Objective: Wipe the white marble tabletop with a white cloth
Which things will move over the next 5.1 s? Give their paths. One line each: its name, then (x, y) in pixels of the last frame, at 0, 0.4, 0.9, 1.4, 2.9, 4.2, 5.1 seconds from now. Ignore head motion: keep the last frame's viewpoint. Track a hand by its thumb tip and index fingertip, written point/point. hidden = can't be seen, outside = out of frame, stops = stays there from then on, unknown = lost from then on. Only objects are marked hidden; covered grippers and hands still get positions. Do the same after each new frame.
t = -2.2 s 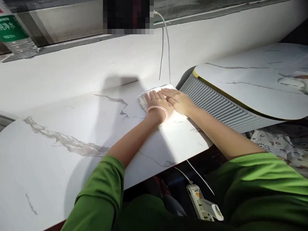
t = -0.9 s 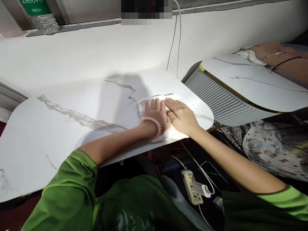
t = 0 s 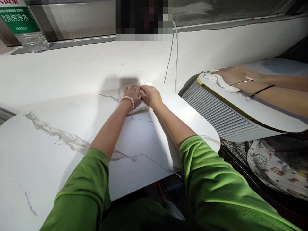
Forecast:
white cloth: (136, 98) (140, 117) (137, 155) (124, 115) (111, 148) (102, 159) (77, 116)
left hand: (140, 93)/(139, 87) (140, 112)/(138, 103) (137, 152)/(134, 134) (122, 110)/(122, 101) (109, 144)/(108, 129) (99, 153)/(100, 137) (72, 112)/(75, 104)
right hand: (143, 92)/(138, 91) (142, 110)/(138, 103) (139, 147)/(132, 134) (123, 107)/(119, 105) (112, 141)/(108, 128) (102, 153)/(100, 138) (75, 112)/(74, 105)

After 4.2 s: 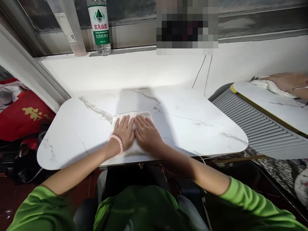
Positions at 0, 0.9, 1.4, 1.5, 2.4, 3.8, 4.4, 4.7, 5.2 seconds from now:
white cloth: (133, 134) (114, 102) (115, 109) (116, 117) (98, 113) (68, 139) (83, 106) (81, 112) (88, 151)
left hand: (132, 129)/(133, 119) (111, 99)/(113, 94) (112, 106)/(114, 100) (113, 113)/(114, 106) (96, 112)/(98, 105) (65, 137)/(68, 127) (80, 103)/(83, 98) (78, 110)/(81, 104) (85, 146)/(86, 134)
right hand: (135, 129)/(133, 118) (114, 98)/(112, 94) (116, 106)/(115, 100) (117, 113)/(115, 106) (99, 111)/(98, 105) (67, 136)/(68, 126) (81, 102)/(83, 100) (80, 108)/(80, 104) (87, 146)/(85, 135)

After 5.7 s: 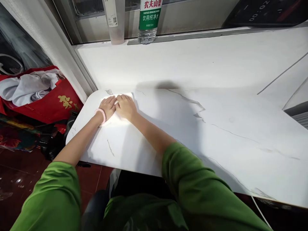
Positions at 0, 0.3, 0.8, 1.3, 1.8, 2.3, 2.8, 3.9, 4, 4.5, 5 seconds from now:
white cloth: (117, 108) (121, 102) (128, 118) (144, 144) (146, 104) (148, 100) (173, 140) (180, 101) (181, 103) (247, 158) (280, 133)
left hand: (115, 105)/(118, 99) (119, 97)/(121, 92) (126, 116)/(127, 107) (142, 137)/(141, 123) (144, 100)/(144, 93) (147, 97)/(148, 89) (175, 134)/(174, 120) (179, 96)/(179, 89) (180, 98)/(180, 91) (261, 157)/(248, 133) (290, 131)/(274, 115)
right hand: (119, 103)/(117, 101) (123, 94)/(120, 94) (131, 115)/(128, 108) (145, 137)/(141, 124) (149, 100)/(144, 95) (152, 96)/(147, 91) (180, 135)/(173, 122) (185, 96)/(178, 91) (186, 98)/(179, 93) (265, 155)/(248, 135) (296, 131)/(272, 115)

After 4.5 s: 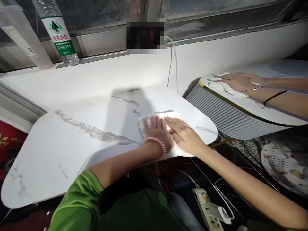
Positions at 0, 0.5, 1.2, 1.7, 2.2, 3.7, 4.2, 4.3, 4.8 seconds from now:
white cloth: (165, 135) (176, 112) (157, 95) (158, 113) (158, 132) (143, 101) (144, 137) (144, 145) (132, 124)
left hand: (169, 131)/(161, 118) (177, 110)/(170, 102) (158, 90)/(156, 86) (161, 109)/(158, 102) (159, 127)/(156, 116) (144, 98)/(142, 92) (147, 133)/(144, 121) (146, 140)/(143, 127) (133, 120)/(131, 111)
right hand: (169, 129)/(160, 120) (180, 109)/(169, 103) (160, 91)/(155, 86) (162, 111)/(157, 103) (162, 126)/(155, 117) (146, 98)/(141, 93) (149, 131)/(144, 122) (149, 138)/(143, 128) (136, 118)/(131, 111)

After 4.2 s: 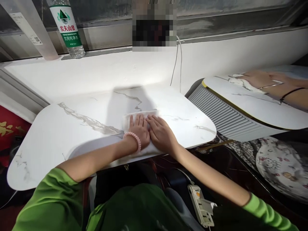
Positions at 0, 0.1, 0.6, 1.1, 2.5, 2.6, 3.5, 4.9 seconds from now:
white cloth: (145, 132) (144, 139) (134, 119) (129, 100) (113, 109) (112, 106) (115, 131) (99, 111)
left hand: (147, 128)/(145, 117) (147, 135)/(144, 122) (135, 115)/(133, 107) (128, 95)/(128, 90) (111, 105)/(112, 99) (110, 102)/(110, 97) (113, 127)/(111, 117) (97, 107)/(98, 102)
right hand: (150, 126)/(145, 118) (149, 133)/(144, 123) (137, 114)/(133, 107) (130, 94)/(127, 92) (113, 106)/(113, 99) (112, 103)/(112, 96) (115, 126)/(112, 117) (99, 108)/(97, 102)

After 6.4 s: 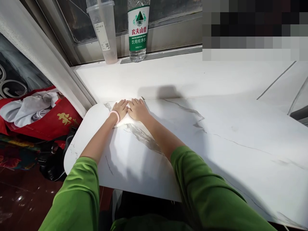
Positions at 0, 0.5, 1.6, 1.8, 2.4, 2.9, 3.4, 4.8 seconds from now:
white cloth: (128, 111) (128, 135) (112, 121) (111, 115) (110, 119) (89, 153) (97, 133) (120, 166)
left hand: (126, 107)/(128, 101) (124, 132)/(127, 122) (110, 117)/(112, 111) (110, 111)/(113, 105) (107, 116)/(110, 110) (85, 147)/(91, 136) (94, 128)/(98, 121) (118, 158)/(119, 143)
right hand: (129, 108)/(129, 102) (128, 133)/(127, 122) (112, 119)/(112, 111) (112, 112)/(113, 105) (110, 118)/(111, 110) (87, 151)/(91, 136) (97, 130)/(97, 123) (121, 161)/(118, 145)

